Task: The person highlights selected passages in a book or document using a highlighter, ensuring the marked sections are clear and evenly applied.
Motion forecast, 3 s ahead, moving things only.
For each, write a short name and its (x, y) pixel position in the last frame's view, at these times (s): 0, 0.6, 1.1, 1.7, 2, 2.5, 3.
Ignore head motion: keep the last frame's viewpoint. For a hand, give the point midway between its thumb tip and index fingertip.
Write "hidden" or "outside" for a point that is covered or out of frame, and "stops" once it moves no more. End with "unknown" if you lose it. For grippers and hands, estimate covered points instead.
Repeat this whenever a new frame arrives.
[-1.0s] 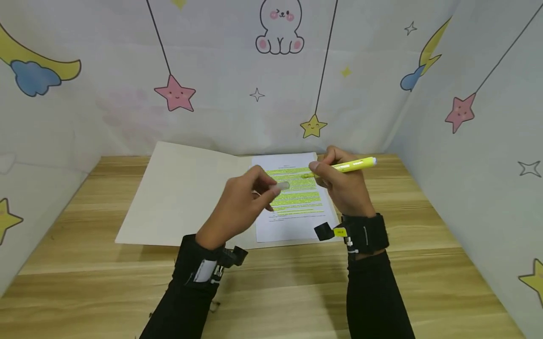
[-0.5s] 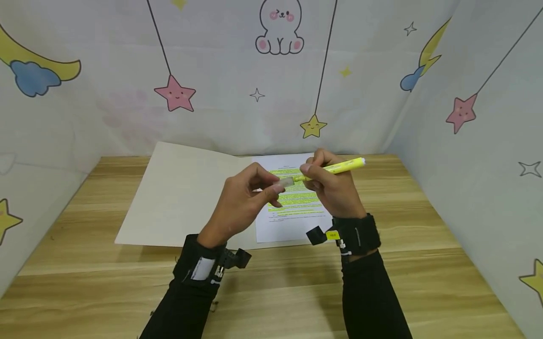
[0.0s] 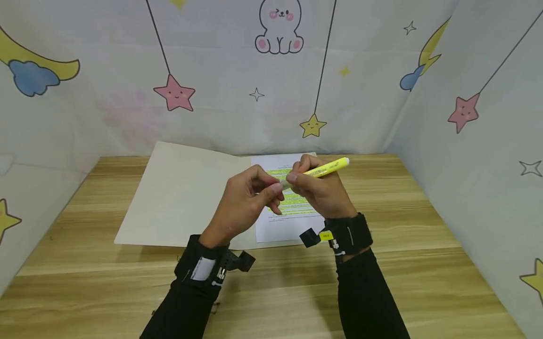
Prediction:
yellow highlighter: (318, 172) (293, 173) (292, 195) (355, 209) (355, 210) hidden hidden
translucent highlighter cap: (283, 186) (265, 176) (277, 188) (347, 193) (348, 194) hidden hidden
cream folder with metal clip: (223, 198) (223, 198) (223, 198) (223, 198) (240, 198) (242, 197) (252, 196)
left hand: (275, 187) (258, 178) (267, 183) (165, 182) (152, 191) (139, 187) (187, 152)
right hand: (287, 178) (298, 175) (290, 198) (348, 206) (347, 210) (332, 193) (325, 197)

